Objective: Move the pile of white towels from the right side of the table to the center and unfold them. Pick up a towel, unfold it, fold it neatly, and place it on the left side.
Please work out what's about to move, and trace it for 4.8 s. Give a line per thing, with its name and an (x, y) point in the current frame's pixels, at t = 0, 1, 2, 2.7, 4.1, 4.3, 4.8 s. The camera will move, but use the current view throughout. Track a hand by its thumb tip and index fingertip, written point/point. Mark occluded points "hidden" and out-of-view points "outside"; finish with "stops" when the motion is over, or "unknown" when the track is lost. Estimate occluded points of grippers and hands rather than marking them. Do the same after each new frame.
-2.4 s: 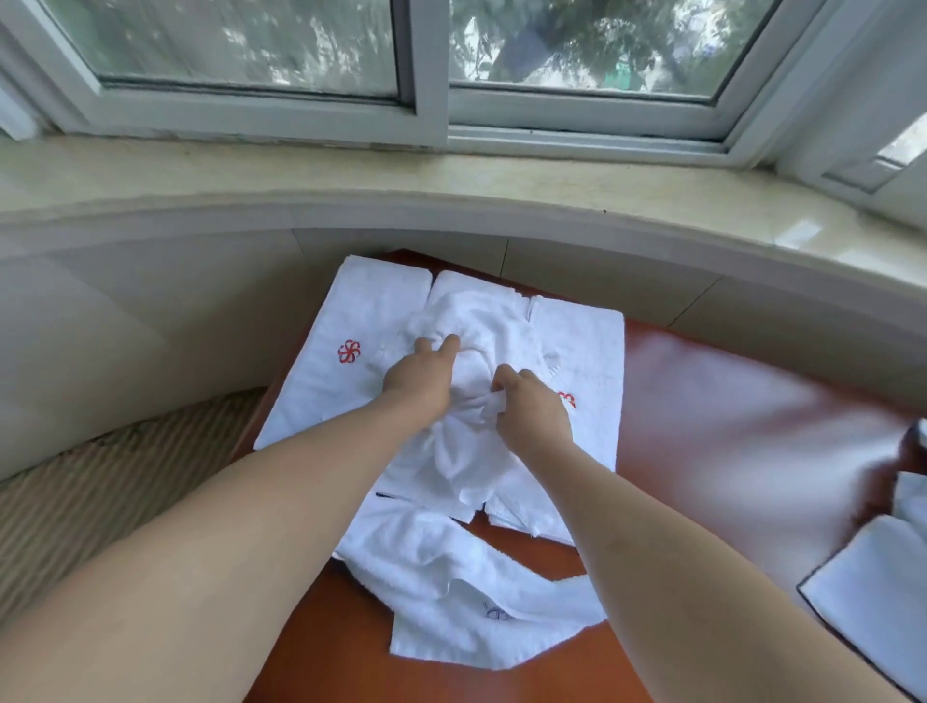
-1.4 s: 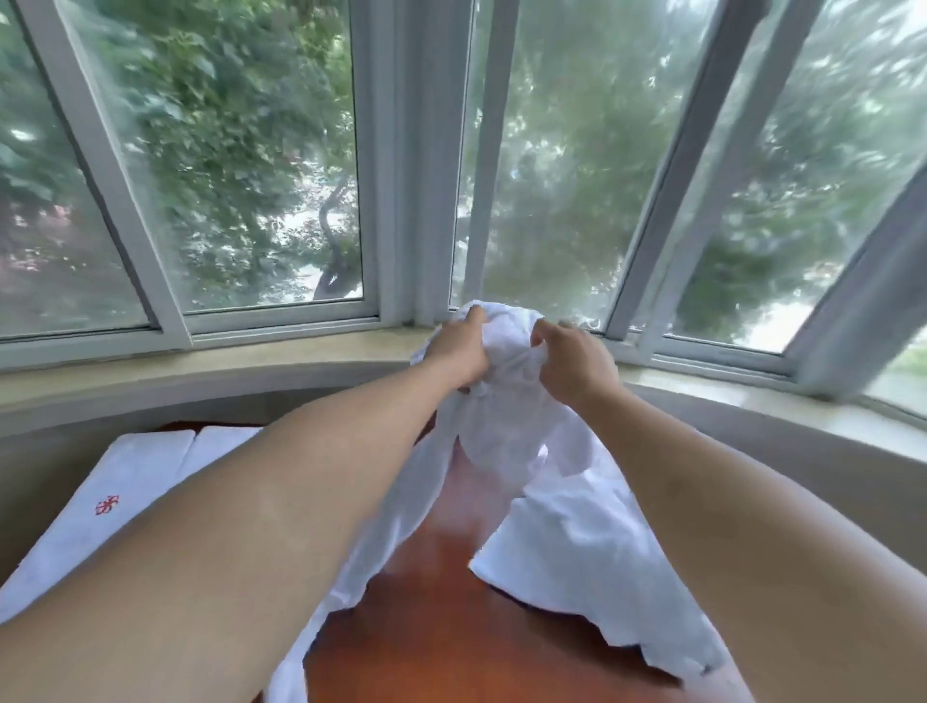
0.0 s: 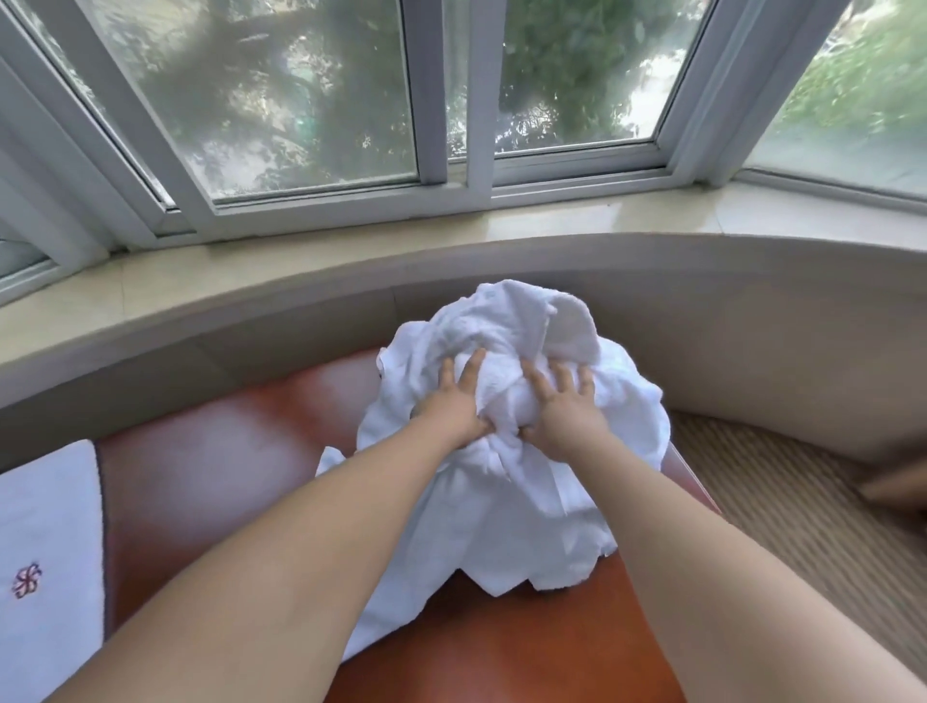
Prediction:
pile of crumpled white towels: (500, 406) (540, 447) stops
white towel with purple flower: (398, 558) (469, 529) outside (461, 585) hidden hidden outside
left hand: (494, 423)/(476, 345) (506, 435)/(442, 367) (337, 269)/(339, 257) (66, 475)/(95, 416) unknown
right hand: (520, 424)/(529, 353) (574, 421)/(535, 366) (447, 414)/(392, 331) (481, 353)/(503, 363) (151, 154)/(273, 190) (233, 288)/(293, 316) (297, 466)/(320, 416)

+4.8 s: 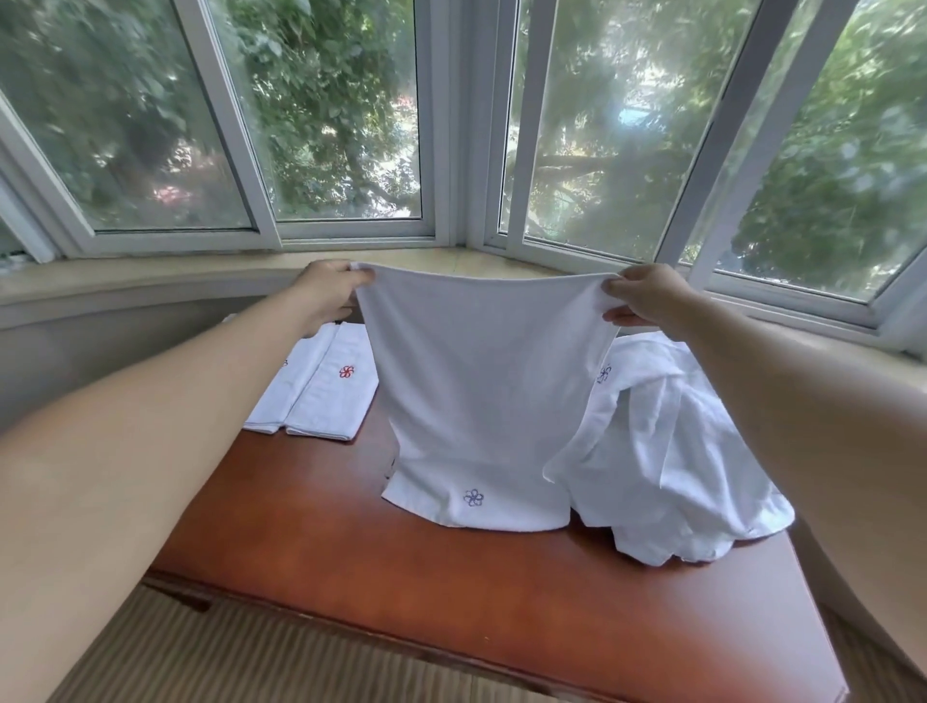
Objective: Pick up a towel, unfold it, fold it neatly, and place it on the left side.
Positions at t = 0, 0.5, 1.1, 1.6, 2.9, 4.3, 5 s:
white towel with purple flower: (485, 391) (470, 442) (484, 382) (474, 449) (464, 433) (465, 475) (463, 476)
left hand: (376, 273)/(376, 276) (382, 369)/(380, 375) (387, 302)/(389, 299) (401, 484)/(397, 489) (372, 449)/(373, 448) (371, 528)/(371, 525) (377, 529)/(360, 518)
right hand: (603, 286)/(608, 284) (575, 378)/(576, 382) (564, 315)/(558, 315) (537, 497)/(541, 500) (546, 446)/(548, 460) (545, 557)/(551, 568) (534, 545)/(542, 551)

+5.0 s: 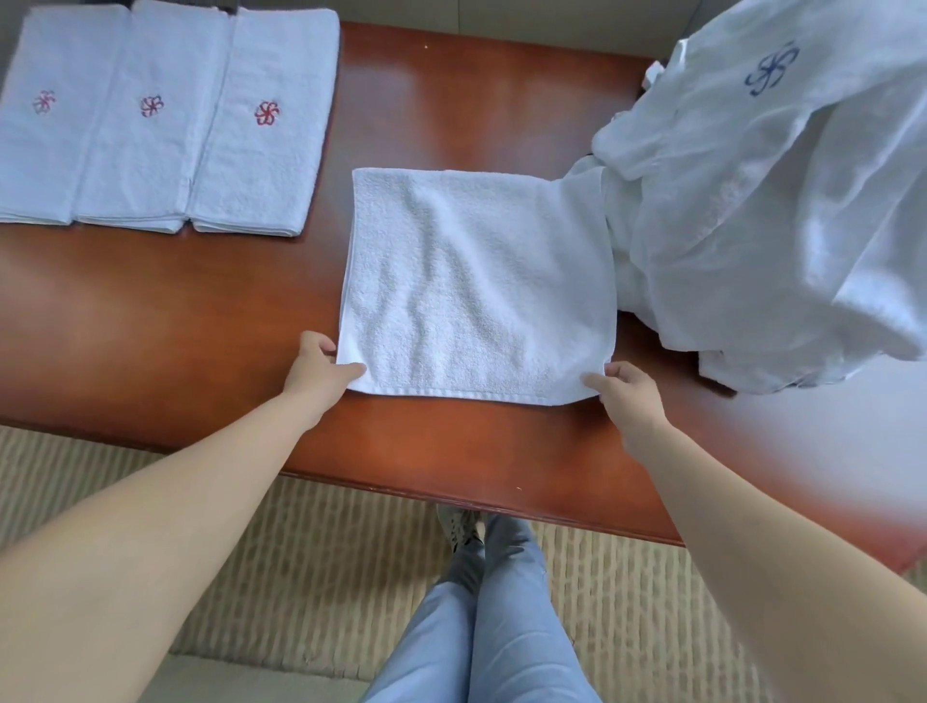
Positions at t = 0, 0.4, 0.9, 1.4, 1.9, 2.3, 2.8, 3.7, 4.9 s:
white towel with purple flower: (478, 286) (480, 286) (480, 278) (472, 217) (461, 224) (413, 133) (436, 343) (441, 350) (440, 331)
left hand: (360, 366)/(333, 352) (359, 353)/(344, 363) (350, 342)/(342, 360) (259, 153)/(260, 167) (156, 51)/(138, 40) (84, 18)/(92, 26) (299, 440)/(303, 440) (289, 327)/(297, 334) (325, 308)/(301, 280)
right hand: (586, 378)/(596, 385) (592, 375)/(604, 403) (605, 368)/(613, 397) (694, 194)/(689, 209) (770, 36)/(792, 87) outside (604, 410)/(594, 414) (575, 292)/(566, 307) (555, 268)/(573, 245)

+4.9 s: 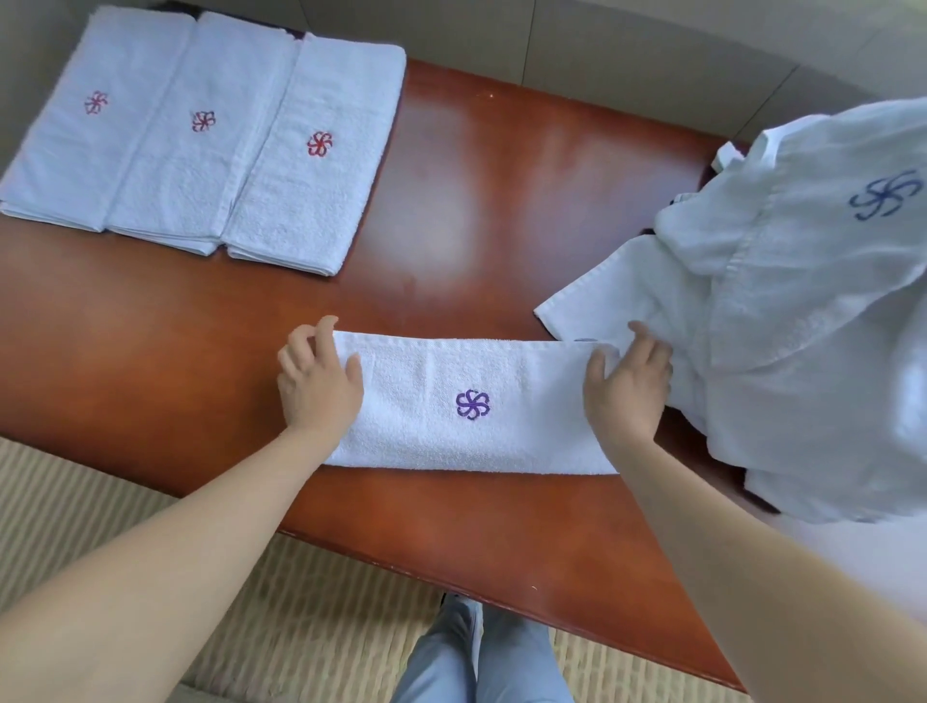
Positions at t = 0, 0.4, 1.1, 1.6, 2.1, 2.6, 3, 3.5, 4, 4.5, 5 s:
white towel with purple flower: (472, 404) (470, 406) (472, 414) (488, 410) (524, 418) (513, 383) (351, 336) outside outside outside outside
left hand: (353, 362)/(332, 328) (454, 417)/(451, 370) (406, 417)/(390, 368) (493, 384)/(479, 339) (581, 377)/(579, 357) (552, 315)/(545, 302) (316, 213)/(286, 220) outside outside outside outside
right hand: (606, 355)/(627, 333) (477, 413)/(478, 375) (547, 419)/(564, 376) (560, 404)/(579, 362) (596, 438)/(614, 437) (620, 401)/(616, 391) (481, 246)/(510, 252) outside outside outside outside

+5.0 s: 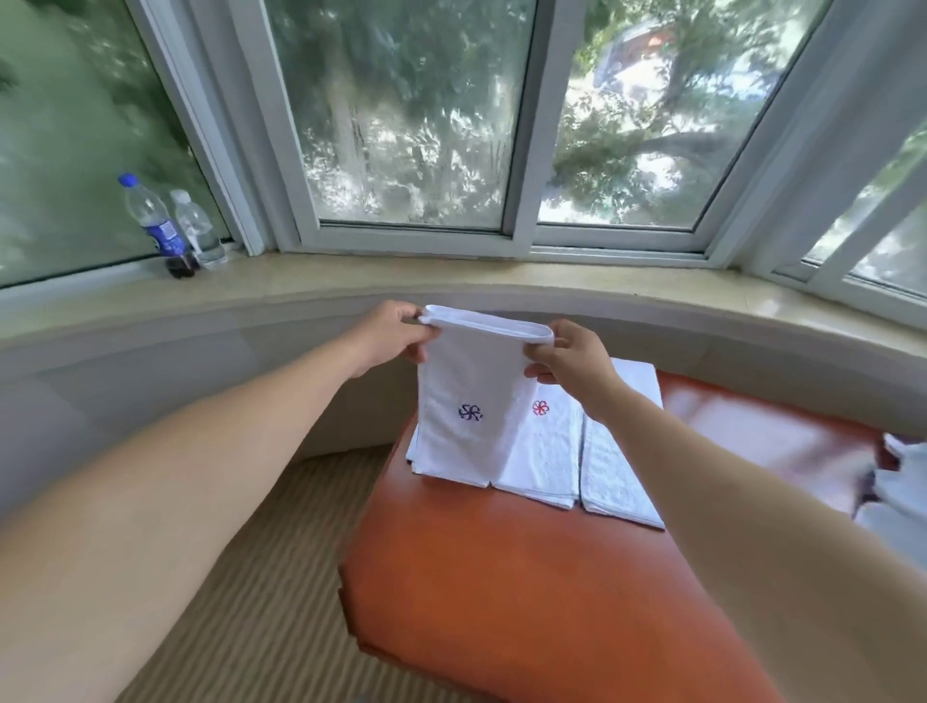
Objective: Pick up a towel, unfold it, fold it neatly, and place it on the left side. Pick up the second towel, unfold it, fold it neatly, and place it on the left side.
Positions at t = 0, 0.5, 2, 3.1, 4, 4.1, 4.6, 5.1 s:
white towel with purple flower: (471, 403) (443, 406) (466, 402) (471, 387) stops
left hand: (437, 333)/(433, 335) (423, 324)/(417, 332) (461, 330)/(444, 319) (415, 490)/(430, 460) (780, 573)/(792, 502) (871, 608)/(882, 530) outside outside
right hand: (530, 351)/(534, 347) (502, 345)/(506, 343) (501, 342)/(516, 342) (465, 509)/(475, 483) (844, 601)/(884, 562) outside outside outside

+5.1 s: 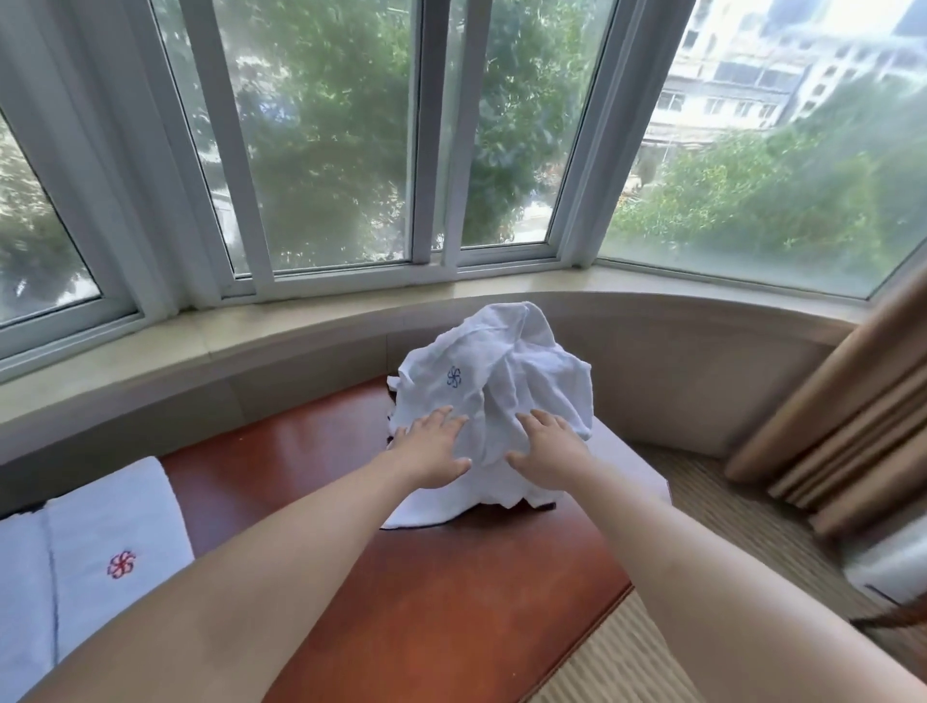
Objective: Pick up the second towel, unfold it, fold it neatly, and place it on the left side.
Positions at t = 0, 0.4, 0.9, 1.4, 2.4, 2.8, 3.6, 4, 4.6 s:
white cloth with blue flower: (469, 362) (469, 362) (486, 341) (488, 337) (439, 314) (361, 367) (364, 563) (374, 578) (372, 589)
left hand: (469, 461)/(463, 414) (480, 406)/(466, 374) (502, 357)/(483, 332) (490, 344)/(483, 335) (401, 297)/(399, 297) (299, 341)/(296, 338) (332, 552)/(334, 553) (338, 587)/(340, 589) (326, 622)/(322, 614)
right hand: (507, 452)/(521, 410) (515, 395)/(516, 362) (534, 333)/(514, 308) (538, 314)/(535, 317) (514, 249)/(503, 250) (428, 255)/(416, 246) (416, 460)/(396, 446) (432, 516)/(424, 513) (435, 531)/(428, 537)

